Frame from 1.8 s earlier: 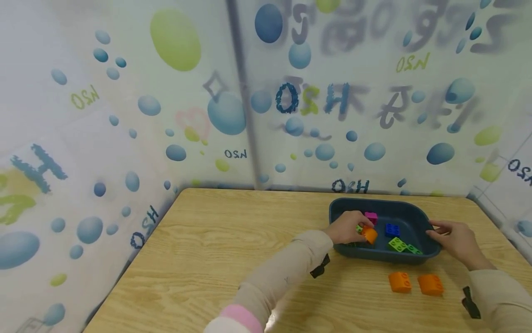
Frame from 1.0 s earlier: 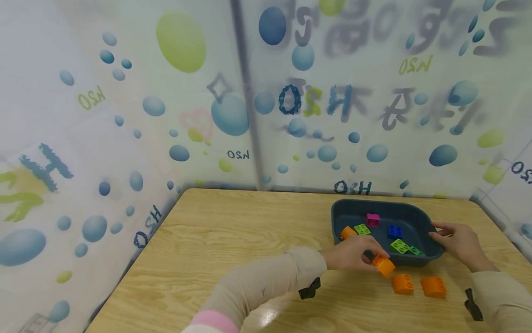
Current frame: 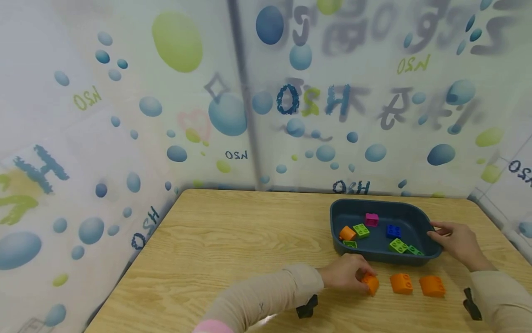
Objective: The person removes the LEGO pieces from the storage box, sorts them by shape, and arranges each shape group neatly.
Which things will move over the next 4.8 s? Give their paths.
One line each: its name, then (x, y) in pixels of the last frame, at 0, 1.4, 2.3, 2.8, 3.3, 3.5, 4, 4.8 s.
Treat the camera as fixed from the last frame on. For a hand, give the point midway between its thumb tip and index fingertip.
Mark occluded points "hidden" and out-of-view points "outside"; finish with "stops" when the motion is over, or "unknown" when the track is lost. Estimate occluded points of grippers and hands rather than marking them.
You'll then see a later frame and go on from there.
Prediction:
left hand: (369, 283) (365, 272) (373, 283) stops

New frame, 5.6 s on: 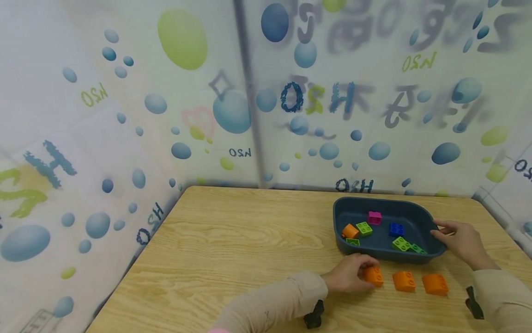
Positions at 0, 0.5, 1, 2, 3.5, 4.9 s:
orange curved LEGO brick: (350, 231) (350, 231) hidden hidden (358, 233) (364, 233)
left hand: (372, 277) (365, 271) (360, 243) (360, 227) (359, 230) (363, 234)

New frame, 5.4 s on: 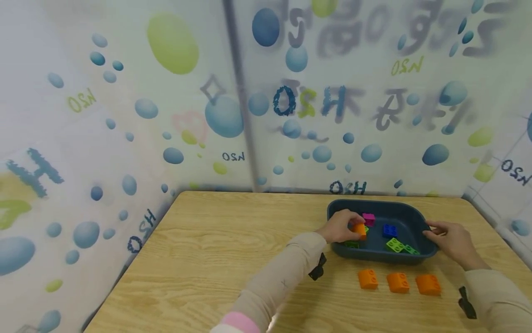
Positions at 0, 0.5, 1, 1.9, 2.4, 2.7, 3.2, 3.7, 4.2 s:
orange curved LEGO brick: (360, 231) (356, 230) (343, 235) (340, 272) (342, 272) (340, 273) stops
left hand: (359, 231) (355, 231) (343, 238) (341, 278) (345, 277) (346, 278) (340, 274) (336, 272) (336, 269)

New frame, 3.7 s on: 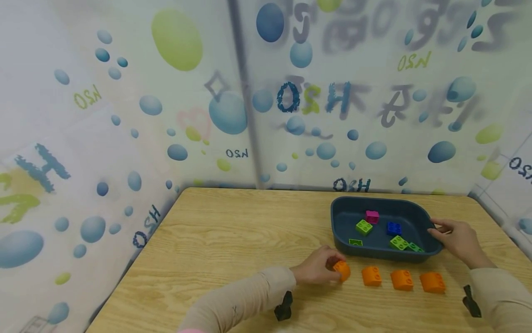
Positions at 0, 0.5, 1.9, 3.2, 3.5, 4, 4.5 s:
left hand: (339, 269) (339, 267) (345, 272) (342, 272) (343, 273) (344, 264) (366, 257)

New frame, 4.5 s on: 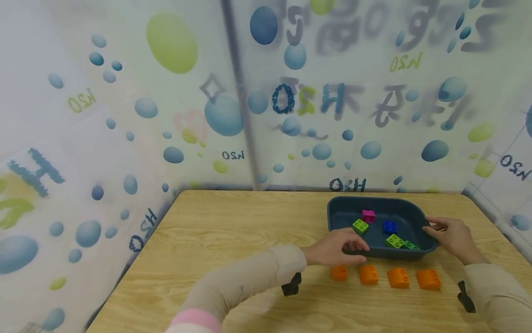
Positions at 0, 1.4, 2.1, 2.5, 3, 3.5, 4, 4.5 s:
green curved LEGO brick: (411, 246) (411, 246) (415, 248) (411, 247) (409, 247) (405, 246) (400, 244) (396, 242)
left hand: (363, 256) (403, 238) (411, 245) (405, 246) (405, 247) (401, 247) (398, 243) (390, 240)

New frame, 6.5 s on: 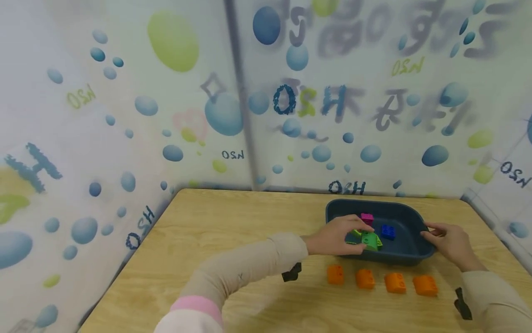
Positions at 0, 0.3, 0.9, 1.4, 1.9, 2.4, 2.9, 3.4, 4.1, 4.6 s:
green curved LEGO brick: (369, 241) (335, 250) (311, 269) (312, 270) (305, 267) (305, 263) (310, 268) stops
left hand: (365, 241) (332, 248) (307, 265) (309, 264) (304, 259) (307, 265) (309, 271) (307, 270) (306, 273) (306, 274)

